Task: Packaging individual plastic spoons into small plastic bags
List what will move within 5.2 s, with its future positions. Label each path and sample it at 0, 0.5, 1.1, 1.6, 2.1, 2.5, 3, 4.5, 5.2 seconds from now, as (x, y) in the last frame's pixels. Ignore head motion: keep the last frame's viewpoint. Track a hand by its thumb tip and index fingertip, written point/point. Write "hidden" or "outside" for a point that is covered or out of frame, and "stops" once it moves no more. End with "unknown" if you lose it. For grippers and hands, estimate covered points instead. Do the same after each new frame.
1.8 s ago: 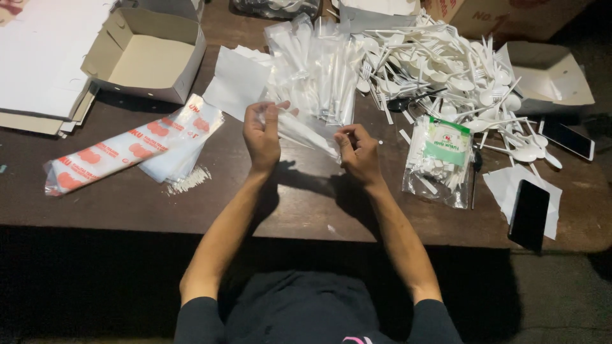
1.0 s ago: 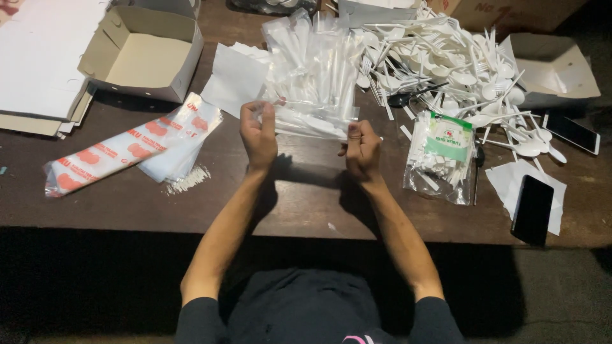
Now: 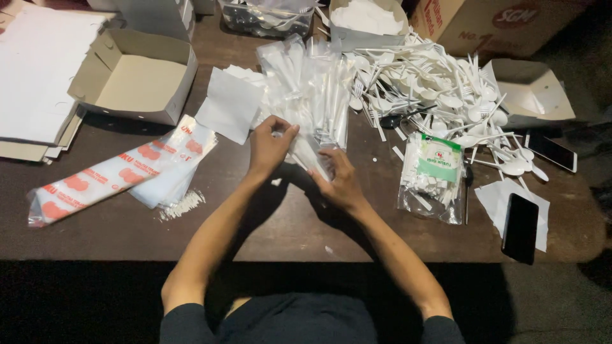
clear bag with napkin-wrapped white cutlery: (306, 153) (291, 118) (286, 114) (282, 126) stops
white paper napkin: (229, 105) (229, 105) (229, 105) (229, 105) (230, 93) (277, 122) (348, 188) (326, 193) (326, 193)
black plastic spoon: (469, 183) (469, 183) (469, 183) (469, 183) (469, 183) (469, 183) (469, 183) (468, 188) (459, 167)
left hand: (297, 128)/(290, 128) (279, 120)/(271, 114) (302, 167)/(299, 150) (303, 165)/(298, 149) (240, 124)/(239, 120) (229, 112)/(221, 107) (324, 186)/(317, 151) (406, 207)/(416, 179) (405, 179)/(406, 166)
right hand: (310, 171)/(319, 151) (304, 124)/(306, 114) (286, 68)/(291, 62) (281, 74)/(288, 70) (251, 90)/(261, 90) (303, 103)/(306, 107) (378, 165)/(375, 167) (472, 176)/(477, 175) (464, 182)/(465, 180)

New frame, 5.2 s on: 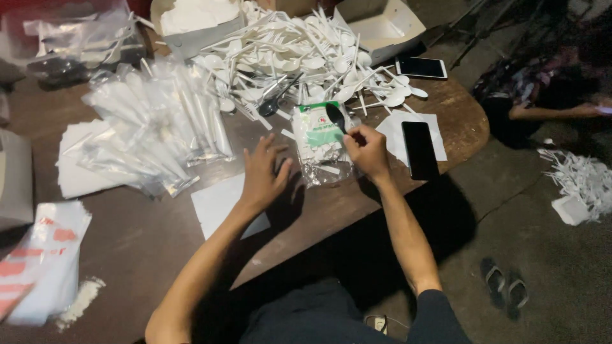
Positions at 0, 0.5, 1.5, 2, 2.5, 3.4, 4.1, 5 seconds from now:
black plastic spoon: (340, 124) (219, 205) (243, 212) (237, 210) (237, 210) (230, 208) stops
white plastic fork: hidden hidden hidden hidden (277, 101) (223, 194) (220, 197) (234, 201)
left hand: (291, 162)/(286, 149) (197, 198)/(193, 193) (234, 182)/(229, 175) (247, 179)/(241, 163) (248, 179)/(241, 161) (193, 209)/(195, 201) (202, 222)/(191, 213) (47, 307)/(45, 301)
right hand: (346, 138)/(346, 136) (229, 213)/(227, 209) (247, 151)/(251, 151) (268, 96)/(265, 92) (282, 96)/(279, 92) (229, 199)/(230, 194) (225, 210)/(228, 201) (89, 280)/(68, 268)

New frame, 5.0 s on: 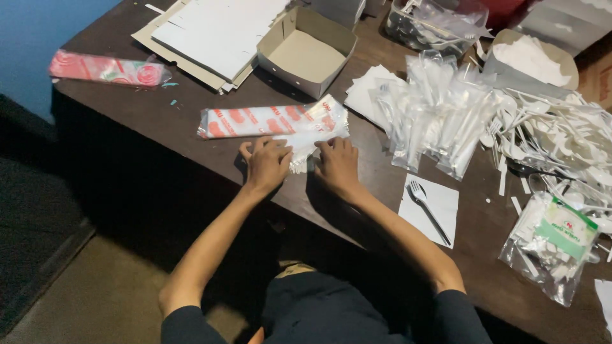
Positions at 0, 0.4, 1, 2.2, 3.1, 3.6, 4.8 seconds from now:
white paper napkin: (429, 210) (429, 210) (429, 210) (429, 210) (429, 210) (429, 210) (441, 216)
small clear plastic bag: (304, 146) (307, 150) (409, 173) (487, 209) (461, 203) (406, 185) (380, 178)
small clear plastic bag: hidden (307, 150) (393, 169) (322, 149) stops
left hand: (292, 155)/(292, 151) (291, 147)/(289, 141) (365, 148)/(368, 142) (463, 204)/(472, 192) (448, 186)/(445, 189) (409, 170)/(407, 166) (425, 203)/(425, 199)
right hand: (316, 163)/(317, 146) (335, 150)/(335, 145) (447, 176)/(454, 158) (476, 204)/(494, 189) (456, 204)/(469, 192) (455, 200)/(464, 196) (455, 212)/(463, 193)

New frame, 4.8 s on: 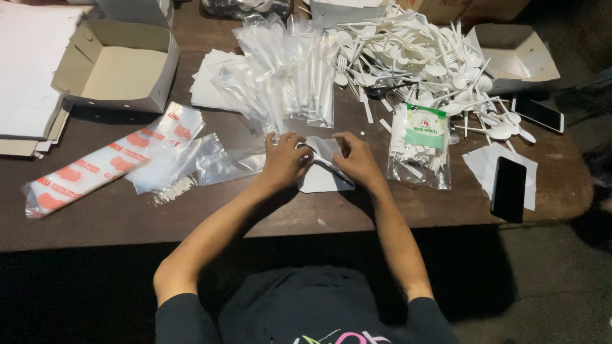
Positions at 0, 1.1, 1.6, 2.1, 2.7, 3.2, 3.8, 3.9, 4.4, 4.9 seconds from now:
white paper napkin: (324, 166) (327, 166) (326, 165) (321, 168) (324, 164) (322, 166) (312, 172) (312, 174) (312, 172) (312, 168)
black plastic spoon: (322, 163) (324, 160) (322, 160) (318, 160) hidden hidden (303, 162) (303, 163) hidden hidden
white plastic fork: (321, 161) (320, 155) (316, 152) (315, 153) hidden hidden (301, 160) (301, 161) hidden hidden
left hand: (309, 162)/(307, 158) (312, 163)/(318, 152) (310, 161)/(317, 153) (320, 163)/(315, 162) (317, 169)/(313, 165) (316, 172)/(313, 167) (310, 172)/(312, 148) (308, 174)/(312, 154) (298, 170)/(304, 154) (301, 163)/(304, 139)
right hand: (333, 158)/(332, 137) (340, 155)/(338, 151) (338, 158)/(336, 153) (324, 173)/(324, 166) (325, 165)/(328, 155) (323, 163)/(330, 161) (319, 169)/(318, 165) (318, 170)/(317, 166) (327, 165)/(323, 158) (329, 164)/(324, 157)

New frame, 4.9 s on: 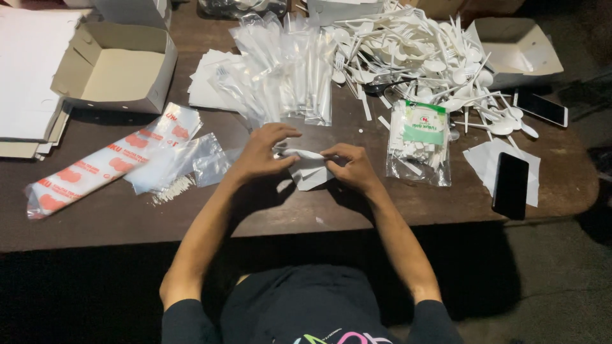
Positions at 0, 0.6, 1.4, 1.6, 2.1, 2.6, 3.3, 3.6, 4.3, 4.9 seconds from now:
white paper napkin: (309, 166) (307, 170) (306, 167) (307, 166) (304, 159) (307, 160) (306, 164) (305, 163) (335, 137) (333, 138)
black plastic spoon: hidden hidden hidden hidden hidden hidden (297, 148) (302, 143) (345, 124) (357, 125)
white plastic fork: hidden hidden hidden hidden hidden hidden (297, 147) (302, 143) (345, 125) (356, 126)
small clear plastic bag: (226, 167) (226, 167) (226, 167) (226, 167) (226, 167) (226, 167) (226, 167) (226, 167) (254, 168) (270, 173)
left hand: (298, 161)/(300, 137) (310, 163)/(313, 158) (301, 171)/(305, 158) (300, 174)/(307, 164) (304, 171)/(302, 161) (307, 173)/(305, 142) (303, 159)/(293, 117) (290, 144)/(283, 111) (282, 149)/(281, 148) (291, 149)/(288, 147)
right hand: (326, 162)/(321, 155) (320, 162)/(315, 160) (318, 163)/(317, 158) (325, 162)/(319, 155) (322, 164)/(321, 156) (311, 175)/(307, 163) (302, 165)/(304, 152) (297, 159)/(299, 140) (338, 128)/(347, 123) (338, 129)/(355, 120)

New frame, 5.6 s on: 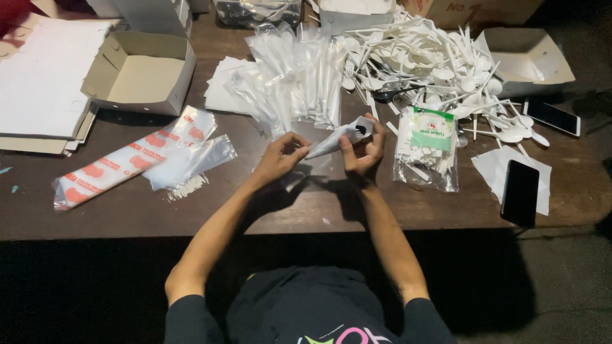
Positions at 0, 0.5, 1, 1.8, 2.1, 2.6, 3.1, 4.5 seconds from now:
white paper napkin: (337, 140) (326, 144) (322, 148) (303, 160) (303, 166) (316, 172) (322, 175) (313, 177)
black plastic spoon: (358, 130) (344, 134) (343, 136) hidden hidden (333, 158) hidden (335, 166)
white plastic fork: (357, 132) (343, 136) hidden hidden hidden hidden hidden hidden
small clear plastic bag: (287, 172) (290, 172) (295, 168) (293, 170) (294, 173) (313, 175) (316, 180) (310, 178)
paper-wrapped toothpick: hidden hidden hidden hidden hidden (421, 171) (421, 171) (436, 185)
left hand: (308, 149)/(307, 144) (308, 144)/(305, 142) (317, 163)/(318, 136) (318, 160)/(318, 125) (318, 157)/(317, 122) (322, 166)/(325, 139) (330, 166)/(331, 146) (416, 194)/(423, 180)
right hand: (343, 138)/(373, 116) (331, 140)/(355, 113) (332, 140)/(342, 130) (322, 145)/(324, 144) (317, 150)/(321, 146) (341, 161)/(343, 145) (351, 160)/(358, 147) (443, 195)/(449, 196)

